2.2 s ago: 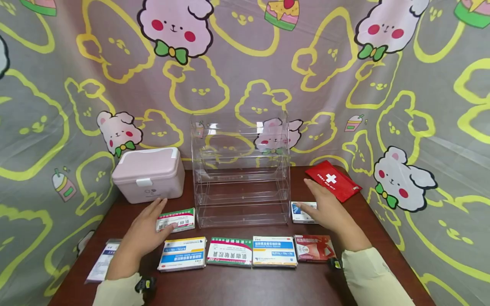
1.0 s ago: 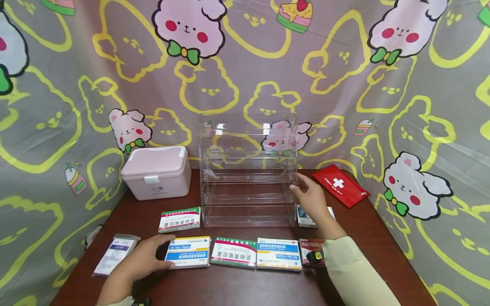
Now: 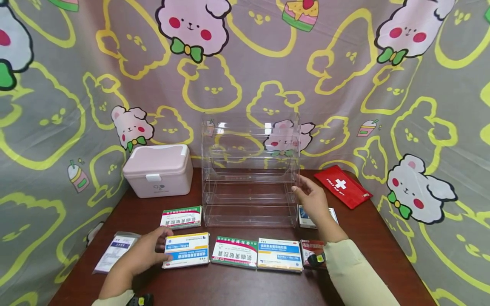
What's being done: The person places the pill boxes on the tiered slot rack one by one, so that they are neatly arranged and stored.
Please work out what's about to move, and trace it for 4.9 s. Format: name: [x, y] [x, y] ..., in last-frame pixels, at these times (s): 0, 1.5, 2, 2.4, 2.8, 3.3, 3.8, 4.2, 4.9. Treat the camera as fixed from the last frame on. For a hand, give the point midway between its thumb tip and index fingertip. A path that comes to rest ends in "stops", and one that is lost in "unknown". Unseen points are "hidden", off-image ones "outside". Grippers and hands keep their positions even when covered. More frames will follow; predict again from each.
white, blue and yellow pill box: [186, 250] [216, 137] [242, 110] [245, 106] [238, 97] [253, 110] [249, 110] [250, 110] [244, 115]
left hand: [173, 248] [192, 135] [220, 106] [224, 110] [224, 111] [234, 115] [233, 119] [235, 120] [235, 99]

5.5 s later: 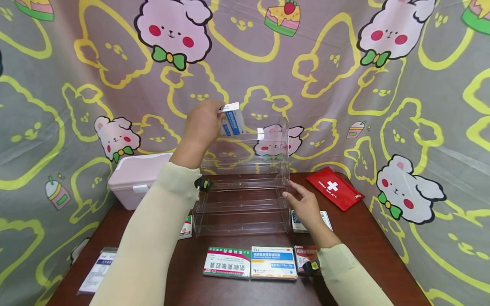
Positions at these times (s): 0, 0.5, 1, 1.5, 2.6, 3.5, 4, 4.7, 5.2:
white, blue and yellow pill box: [230, 120] [247, 123] [258, 125] [260, 125] stops
white, green and pink pill box: [186, 228] [186, 228] [186, 228] [186, 228] [186, 228] [186, 228] [162, 234] [157, 248] [158, 251]
left hand: [224, 109] [227, 118] [239, 123] [241, 123] [235, 131] [167, 225] [170, 229] [163, 231] [172, 229]

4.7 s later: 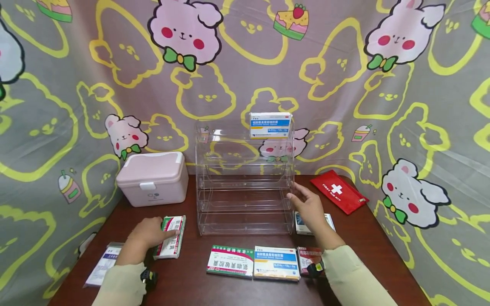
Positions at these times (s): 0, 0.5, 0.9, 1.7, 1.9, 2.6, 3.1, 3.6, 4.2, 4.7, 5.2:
white, green and pink pill box: [170, 237] [171, 238] [172, 241] [171, 245] [171, 244] [170, 244] [176, 239] [172, 188] [191, 116] [212, 104] [224, 124]
left hand: [168, 228] [178, 227] [167, 228] [166, 237] [164, 237] [159, 236] [160, 233] [154, 193] [173, 127] [193, 109] [205, 115]

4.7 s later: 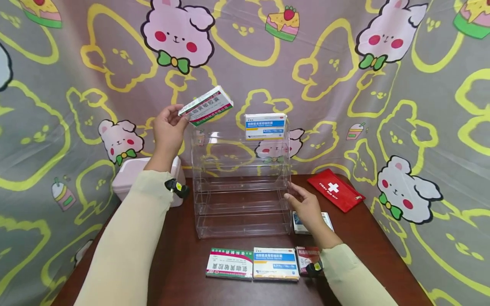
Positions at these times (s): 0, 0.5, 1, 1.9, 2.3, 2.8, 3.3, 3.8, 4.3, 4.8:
white, green and pink pill box: [207, 106] [219, 126] stops
white pill box with blue head picture: [308, 224] [308, 224] [308, 224] [308, 224] [308, 224] [308, 224] [308, 224] [312, 221] [312, 221] [315, 215]
left hand: [187, 112] [200, 117] [201, 118] [188, 145] [192, 180] [197, 190] stops
right hand: [286, 189] [286, 189] [286, 189] [286, 188] [286, 188] [286, 188] [308, 192] [324, 218] [325, 220] [331, 212]

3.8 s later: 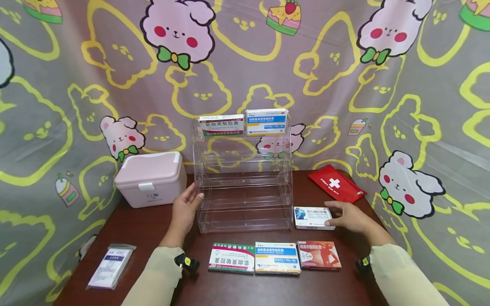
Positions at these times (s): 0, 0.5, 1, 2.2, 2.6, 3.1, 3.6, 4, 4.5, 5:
white pill box with blue head picture: [314, 218] [313, 218] [316, 211] [282, 142] [250, 135] [229, 143] [221, 148] stops
right hand: [325, 214] [326, 217] [333, 208] [302, 137] [269, 128] [245, 134] [237, 138] [234, 141] [242, 142] [282, 186]

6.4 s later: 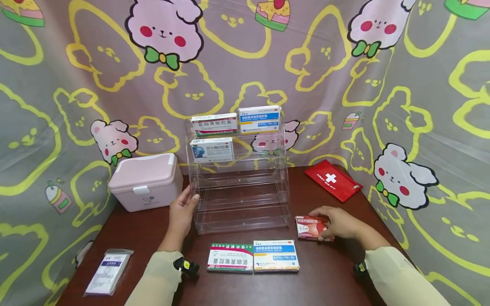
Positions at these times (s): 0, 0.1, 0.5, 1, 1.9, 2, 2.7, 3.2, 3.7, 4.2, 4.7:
red pill box: [314, 228] [313, 222] [309, 216] [313, 207] [293, 147] [285, 139] [259, 137] [255, 146] stops
right hand: [314, 228] [311, 223] [312, 215] [321, 206] [312, 141] [303, 133] [271, 126] [266, 135] [266, 140] [276, 215] [286, 253]

